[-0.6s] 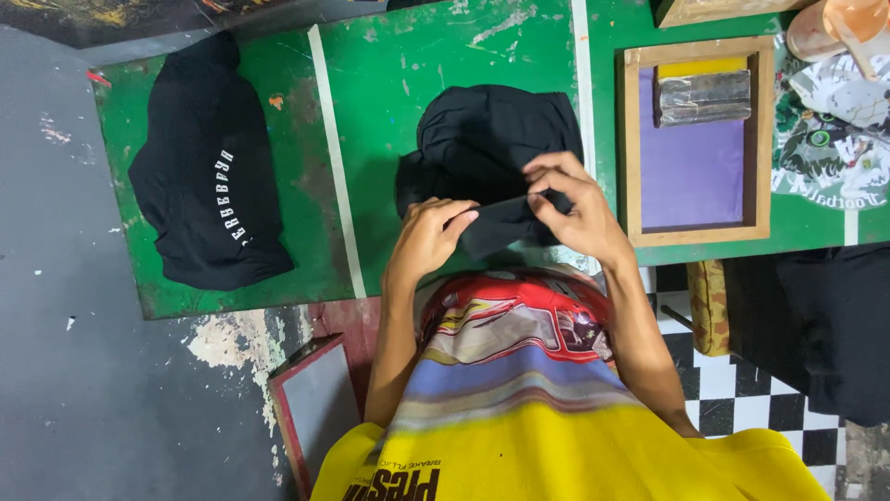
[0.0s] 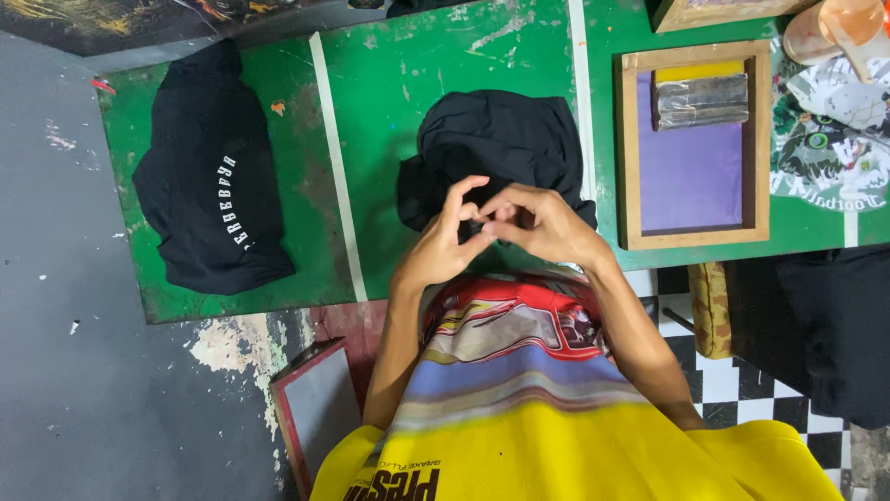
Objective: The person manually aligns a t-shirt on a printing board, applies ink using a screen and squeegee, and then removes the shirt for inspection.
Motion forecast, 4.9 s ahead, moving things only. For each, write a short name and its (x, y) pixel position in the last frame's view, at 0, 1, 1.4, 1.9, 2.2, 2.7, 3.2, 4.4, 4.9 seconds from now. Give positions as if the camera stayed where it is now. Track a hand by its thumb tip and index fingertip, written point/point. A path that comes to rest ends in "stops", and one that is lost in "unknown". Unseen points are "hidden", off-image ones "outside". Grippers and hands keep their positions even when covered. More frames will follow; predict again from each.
left hand: (495, 234)/(484, 179) (508, 228)/(508, 217) (500, 221)/(505, 196) (507, 232)/(509, 214) (504, 201)/(505, 185) (506, 213)/(503, 197) (494, 197)/(490, 189) (459, 179)/(466, 164) (496, 189)/(486, 162)
right hand: (490, 231)/(486, 216) (507, 202)/(549, 149) (548, 189)/(536, 168) (552, 171)/(562, 152) (507, 230)/(521, 153) (564, 165)/(567, 150) (591, 119)/(587, 138) (502, 207)/(502, 164) (496, 194)/(496, 178)

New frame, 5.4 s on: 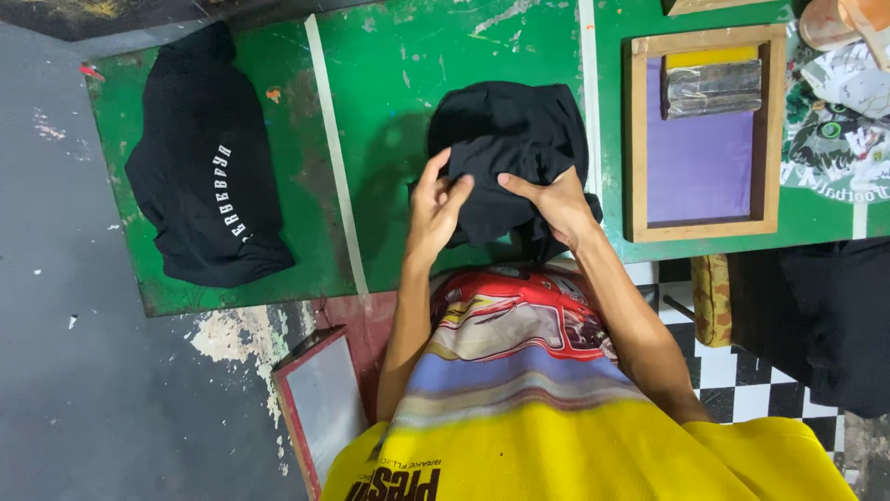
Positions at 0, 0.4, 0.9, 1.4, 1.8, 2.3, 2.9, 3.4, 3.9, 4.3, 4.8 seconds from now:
plain black t-shirt: (506, 166) (505, 168) (510, 172) (513, 176) (520, 162) (520, 158) (522, 161) (517, 164) (520, 165) (526, 151) (515, 150)
left hand: (468, 181)/(456, 153) (457, 184)/(442, 150) (454, 197)/(436, 160) (439, 201)/(440, 179) (455, 205)/(461, 195) (487, 229)/(480, 193) (496, 219)/(484, 190) (463, 214)/(458, 188) (429, 222)/(425, 191) (462, 208)/(458, 188) (468, 212)/(464, 202)
right hand: (500, 182)/(507, 156) (517, 175)/(521, 165) (561, 154)/(581, 157) (581, 192)/(554, 188) (573, 203)/(570, 194) (533, 201)/(523, 205) (506, 220)/(509, 203) (517, 212)/(522, 200) (537, 202)/(547, 200) (497, 202)/(516, 185) (473, 217)/(472, 211)

